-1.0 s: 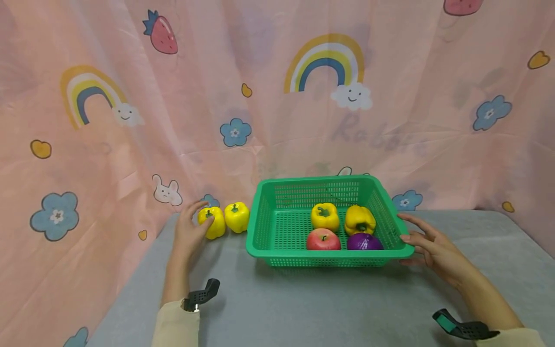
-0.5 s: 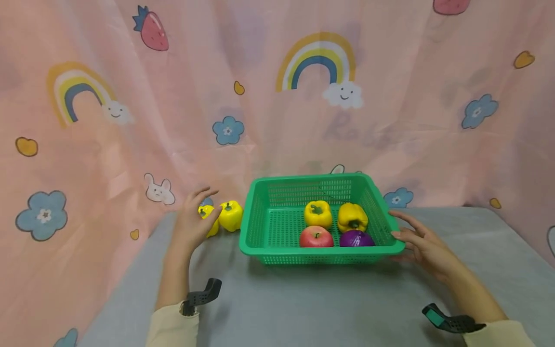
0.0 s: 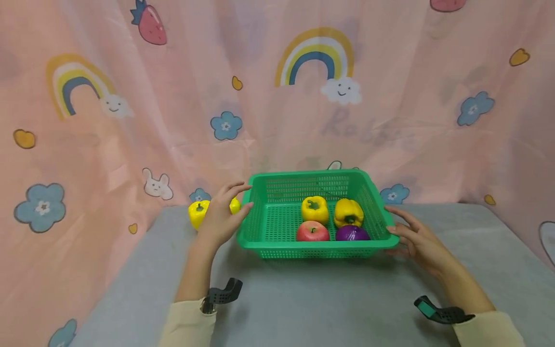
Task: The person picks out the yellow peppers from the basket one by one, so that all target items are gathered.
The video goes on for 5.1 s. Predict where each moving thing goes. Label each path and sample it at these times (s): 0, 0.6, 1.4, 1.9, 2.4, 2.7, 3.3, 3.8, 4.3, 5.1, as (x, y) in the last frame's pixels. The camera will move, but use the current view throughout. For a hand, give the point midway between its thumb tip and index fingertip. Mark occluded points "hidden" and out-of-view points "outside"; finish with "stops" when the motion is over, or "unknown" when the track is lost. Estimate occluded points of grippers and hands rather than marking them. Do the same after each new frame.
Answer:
left hand: (261, 195) (303, 186) (325, 188) (334, 198) (331, 205) (331, 205) (331, 206) (331, 204) (331, 202) (333, 207)

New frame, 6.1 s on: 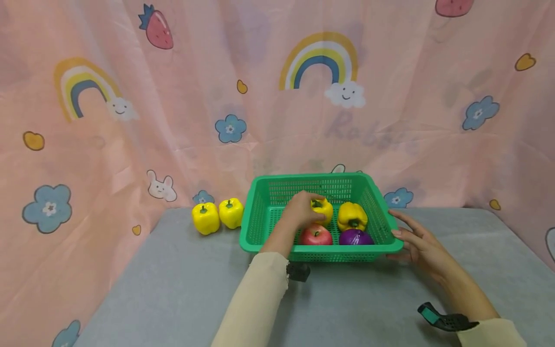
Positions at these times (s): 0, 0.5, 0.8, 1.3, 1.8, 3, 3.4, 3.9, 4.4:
yellow bell pepper: (321, 212) (321, 207) (321, 203) (308, 195) (281, 193) (244, 207) (232, 206) (219, 206) (217, 210)
left hand: (333, 208) (334, 207) (335, 202) (323, 194) (295, 194) (258, 211) (244, 209) (231, 207) (230, 211)

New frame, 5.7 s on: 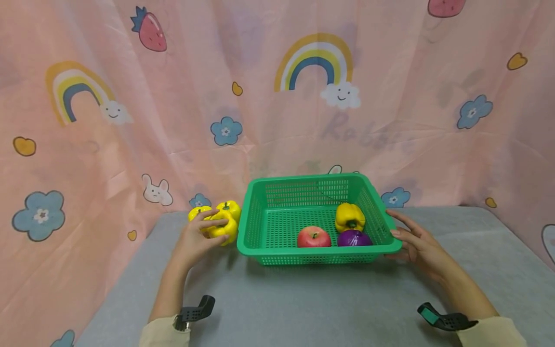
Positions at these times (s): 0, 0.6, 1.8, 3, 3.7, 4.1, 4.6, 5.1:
yellow bell pepper: (221, 228) (226, 234) (228, 237) stops
left hand: (236, 228) (243, 234) (242, 235) (242, 235) (241, 220) (255, 208) (287, 206) (317, 205)

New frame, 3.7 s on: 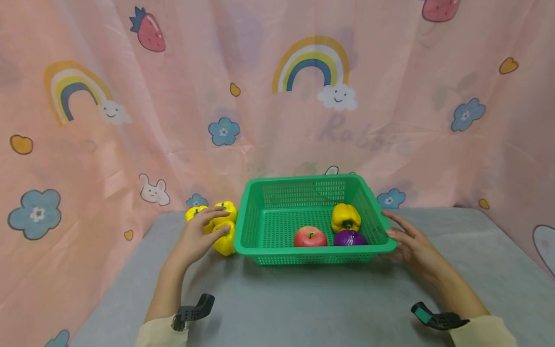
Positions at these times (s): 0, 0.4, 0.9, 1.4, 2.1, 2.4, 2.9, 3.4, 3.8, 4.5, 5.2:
left hand: (238, 220) (252, 208) (284, 206) (313, 205) (336, 207) (344, 210) (352, 212) (356, 214) (353, 209) (350, 202) (347, 202)

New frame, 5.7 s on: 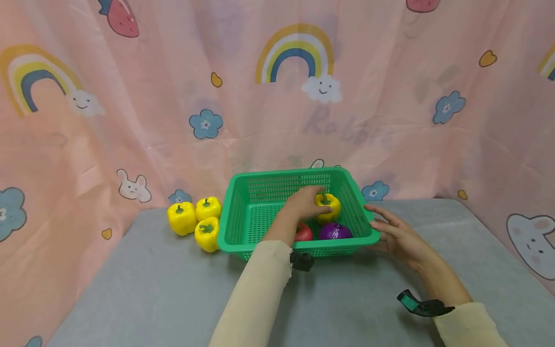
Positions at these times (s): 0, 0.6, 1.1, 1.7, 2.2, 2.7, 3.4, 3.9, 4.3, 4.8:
yellow bell pepper: (327, 207) (325, 208) (326, 208) (326, 209) (328, 207) (322, 201) (301, 200) (268, 198) (233, 207) (194, 210)
left hand: (337, 198) (336, 200) (337, 201) (338, 204) (341, 202) (334, 197) (311, 196) (276, 194) (241, 203) (204, 206)

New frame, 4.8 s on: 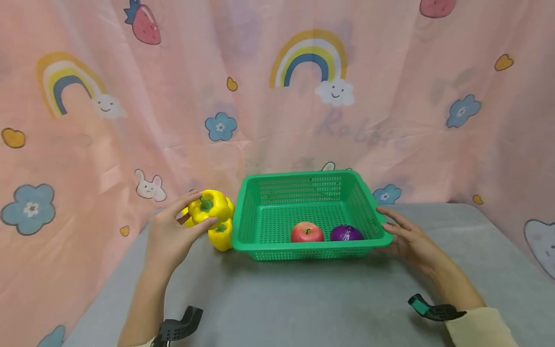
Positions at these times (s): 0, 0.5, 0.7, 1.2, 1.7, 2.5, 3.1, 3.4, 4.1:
yellow bell pepper: (210, 209) (196, 214) (193, 217) (188, 223) (187, 228) (191, 239) stops
left hand: (219, 205) (206, 210) (203, 213) (198, 217) (197, 221) (203, 231) stops

